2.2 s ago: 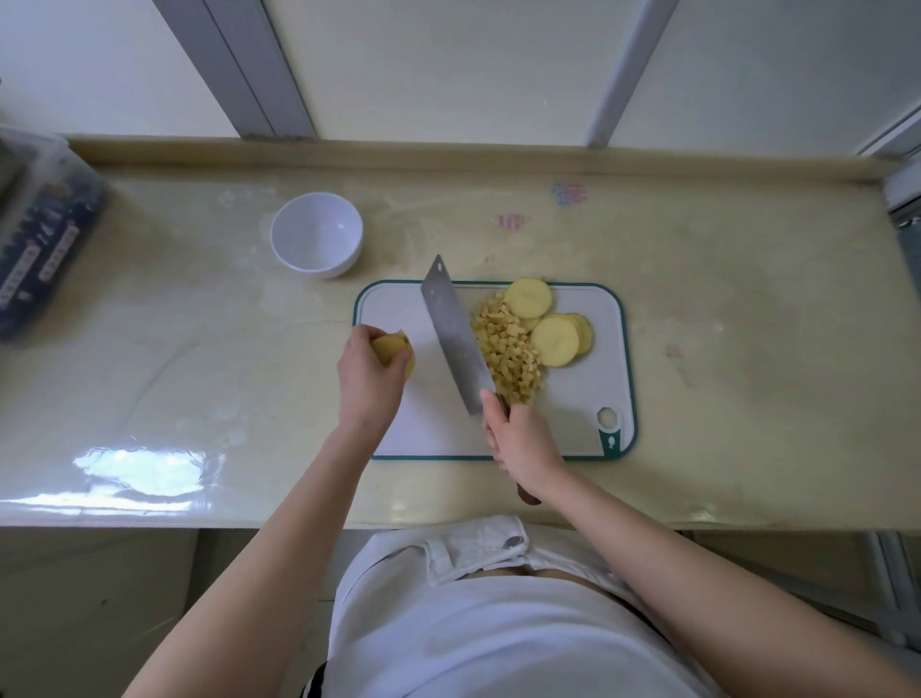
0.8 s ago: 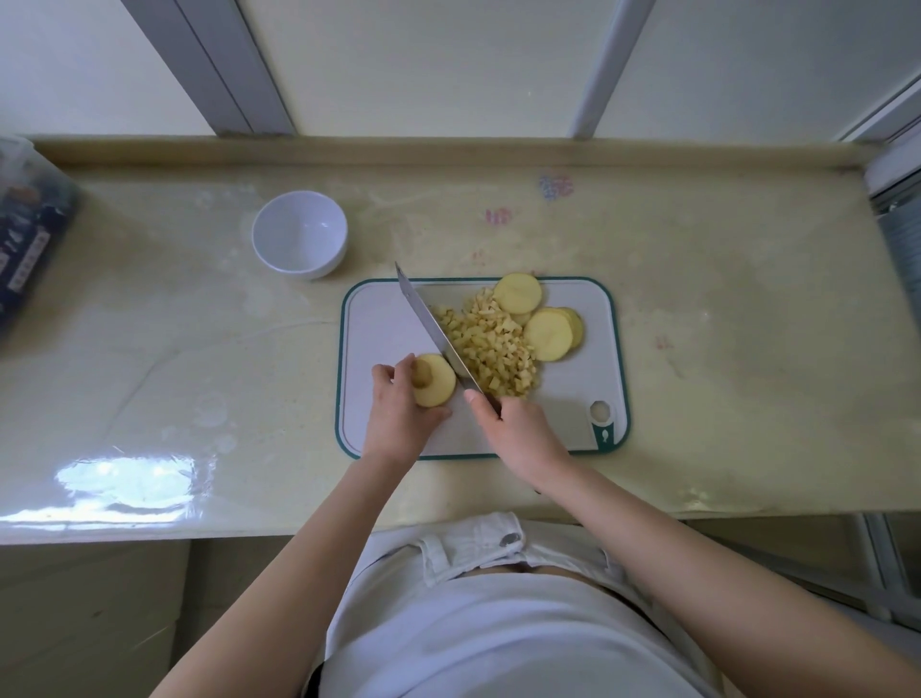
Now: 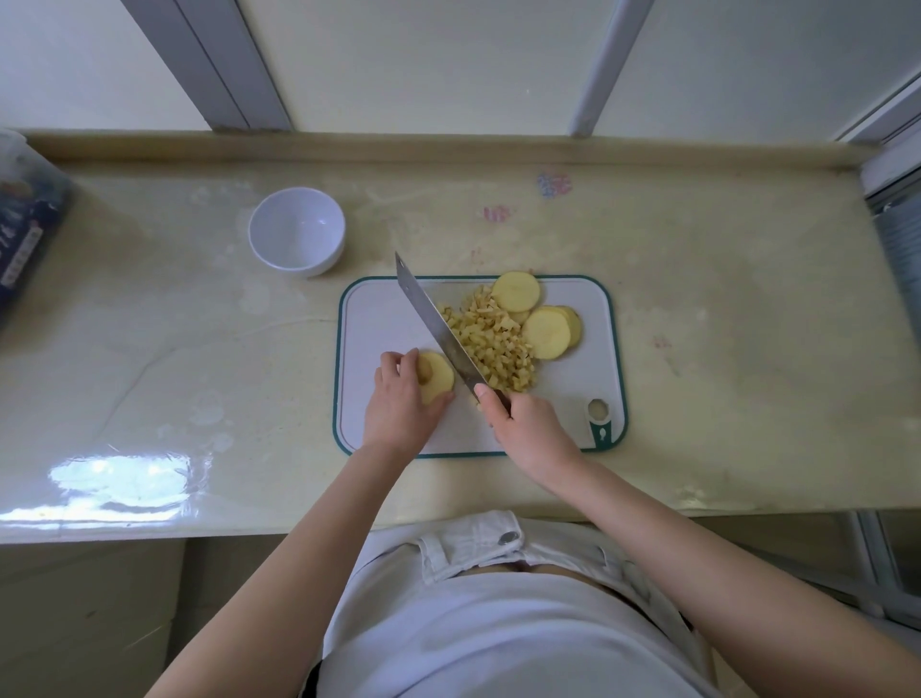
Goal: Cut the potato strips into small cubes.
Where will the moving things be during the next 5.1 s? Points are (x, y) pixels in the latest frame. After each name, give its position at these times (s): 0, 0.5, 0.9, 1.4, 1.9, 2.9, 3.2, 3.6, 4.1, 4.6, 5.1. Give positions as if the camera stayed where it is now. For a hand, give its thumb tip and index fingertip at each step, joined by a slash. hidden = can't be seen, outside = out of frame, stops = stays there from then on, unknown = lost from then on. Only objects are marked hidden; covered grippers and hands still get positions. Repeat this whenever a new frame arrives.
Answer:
steel cleaver with brown handle: (449, 343) (441, 350) (436, 345) (436, 338) (448, 349) (433, 355) (434, 353) (435, 348) (435, 355) stops
left hand: (450, 388)/(414, 349) (447, 388)/(418, 350) (447, 389)/(418, 350) (449, 389)/(418, 352) (447, 392)/(422, 359) (442, 400)/(425, 375) (444, 399)/(424, 377) (426, 377)/(421, 364) (422, 379)/(418, 375) stops
right hand: (478, 383)/(493, 431) (475, 385)/(500, 437) (466, 383)/(496, 430) (470, 378)/(490, 424) (485, 392)/(515, 439) (466, 399)/(476, 440) (469, 394)/(494, 437) (474, 384)/(500, 430) (474, 397)/(503, 442) stops

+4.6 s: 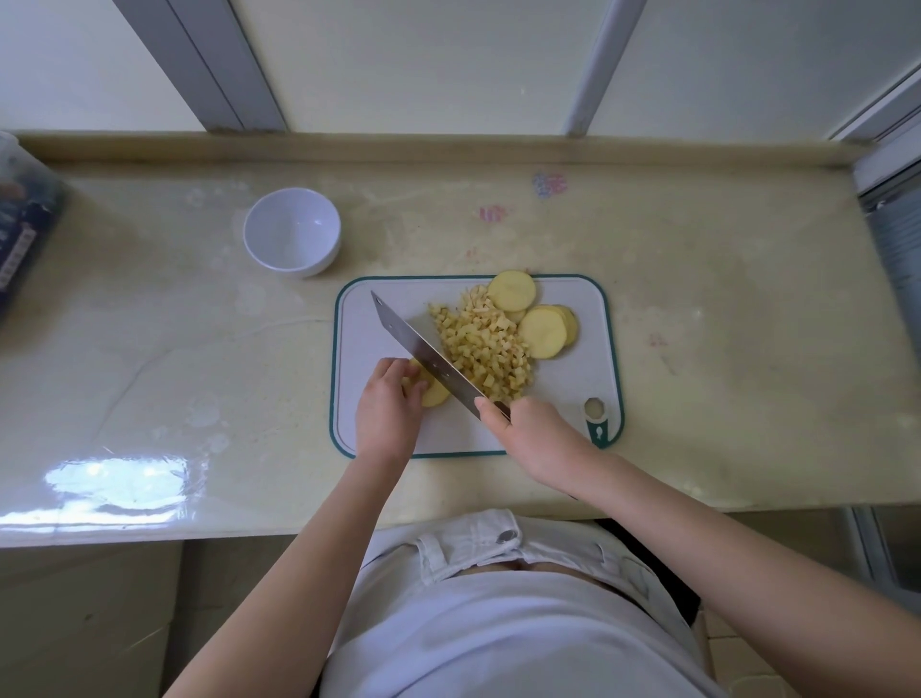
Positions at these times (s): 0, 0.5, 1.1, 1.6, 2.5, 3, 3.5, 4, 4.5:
steel cleaver with brown handle: (436, 364) (432, 362) (418, 350) (433, 364) (435, 356) (431, 366) (417, 356) (430, 369) (426, 355)
right hand: (477, 394)/(511, 442) (471, 398)/(505, 443) (452, 387)/(479, 434) (469, 405)/(499, 449) (474, 398)/(499, 447) (470, 406)/(502, 453) (452, 390)/(483, 437) (466, 413)/(499, 457) (464, 391)/(492, 436)

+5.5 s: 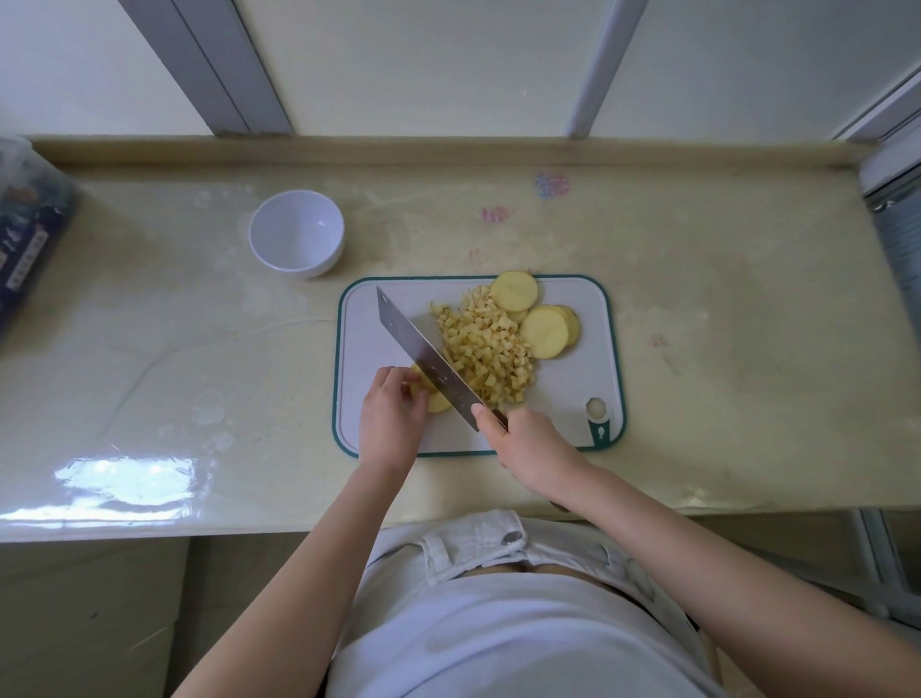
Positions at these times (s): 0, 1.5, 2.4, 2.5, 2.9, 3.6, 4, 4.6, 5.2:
steel cleaver with brown handle: (433, 366) (431, 371) (424, 351) (427, 357) (424, 371) (418, 369) (420, 367) (408, 368) (414, 372)
right hand: (473, 403)/(495, 447) (471, 411)/(503, 454) (463, 387)/(496, 434) (464, 393)/(496, 440) (464, 410)/(496, 455) (455, 409)/(490, 457) (457, 406)/(492, 456) (443, 404)/(480, 452) (451, 413)/(488, 459)

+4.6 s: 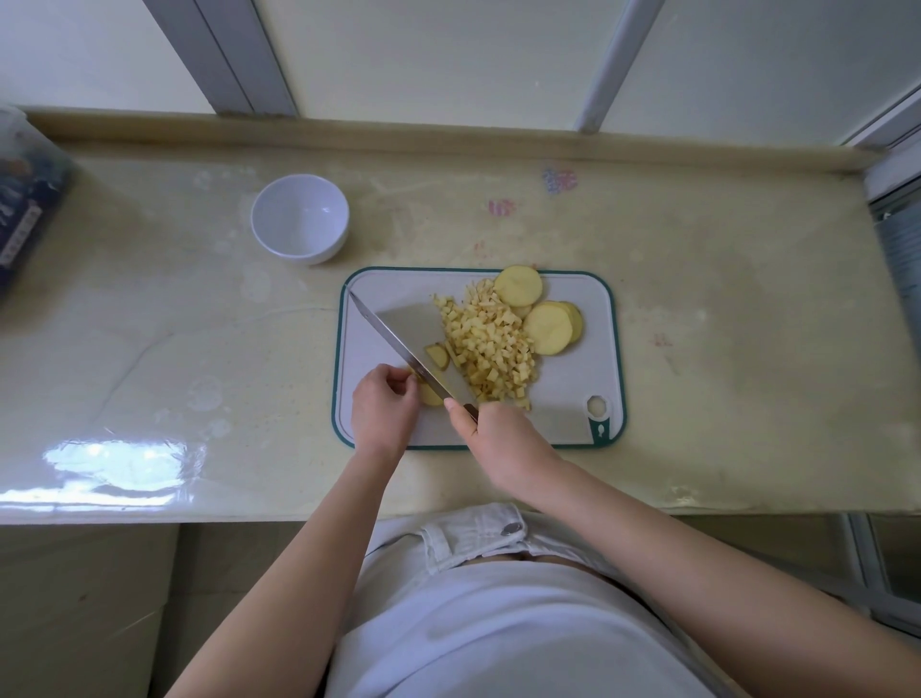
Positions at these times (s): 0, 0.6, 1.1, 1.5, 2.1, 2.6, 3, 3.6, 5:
steel cleaver with brown handle: (412, 360) (418, 364) (428, 355) (435, 352) (430, 359) (422, 363) (417, 357) (419, 342) (424, 368)
right hand: (446, 398)/(482, 447) (454, 407)/(490, 454) (466, 403)/(496, 454) (470, 400)/(501, 452) (468, 403)/(503, 452) (461, 406)/(496, 451) (454, 400)/(487, 443) (457, 377)/(480, 427) (458, 405)/(490, 456)

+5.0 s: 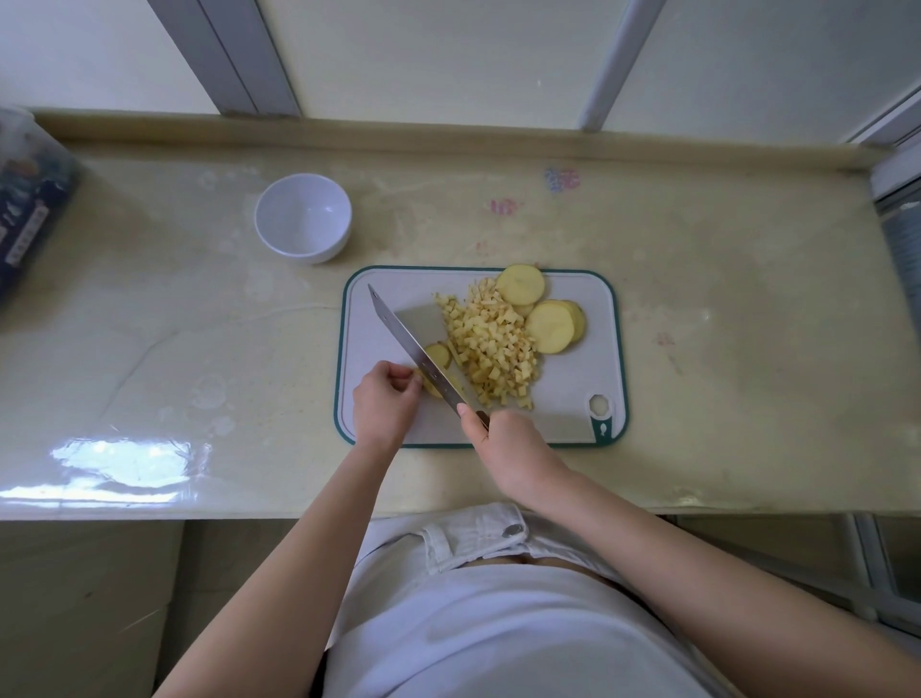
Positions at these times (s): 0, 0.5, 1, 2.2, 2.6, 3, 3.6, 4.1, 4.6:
steel cleaver with brown handle: (426, 366) (416, 353) (418, 346) (420, 415) (419, 416) (423, 413) (436, 401) (456, 373) (481, 328)
stack of yellow potato pieces: (433, 380) (435, 377) (436, 378) (455, 385) (435, 379) (437, 376) (437, 346) (403, 243) (411, 364)
left hand: (415, 375)/(410, 375) (416, 377)/(411, 376) (418, 377)/(414, 377) (478, 410)/(476, 339) (466, 389)/(464, 356) (465, 390)/(429, 373) (455, 348)/(449, 335) (418, 240)/(405, 235) (412, 361)/(394, 356)
right hand: (459, 403)/(491, 454) (444, 392)/(469, 438) (454, 383)/(481, 434) (471, 435)/(499, 421) (475, 437)/(503, 422) (484, 449)/(514, 433) (492, 439)/(518, 423) (485, 424)/(524, 447) (496, 380)/(506, 420)

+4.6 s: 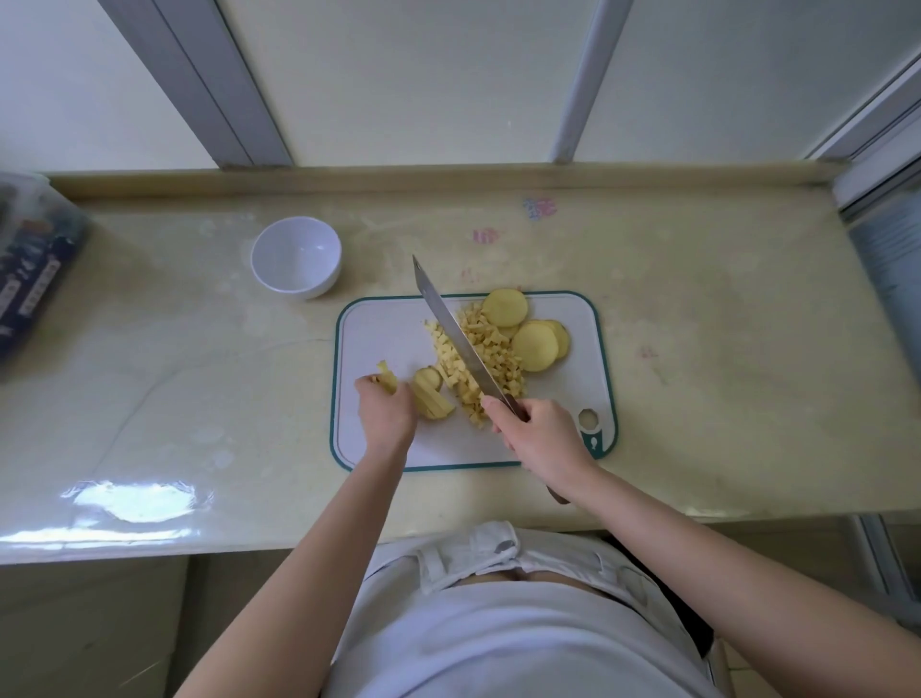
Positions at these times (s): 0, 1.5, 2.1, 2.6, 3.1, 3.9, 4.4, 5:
steel cleaver with brown handle: (465, 350) (456, 353) (458, 354) (457, 355) (454, 353) (461, 347) (448, 344) (445, 365)
stack of yellow potato pieces: (403, 389) (430, 366) (427, 374) (429, 377) (426, 375) (430, 361) (414, 378) (415, 383)
left hand: (404, 386)/(386, 382) (444, 375)/(437, 351) (424, 383)/(428, 352) (432, 382)/(425, 357) (421, 383)/(404, 371) (435, 351)/(427, 351) (432, 384)/(411, 343) (418, 382)/(404, 349)
right hand: (482, 398)/(494, 437) (479, 407)/(504, 443) (482, 410)/(505, 445) (480, 409)/(504, 447) (478, 409)/(503, 446) (481, 403)/(502, 441) (469, 395)/(486, 436) (462, 405)/(475, 445)

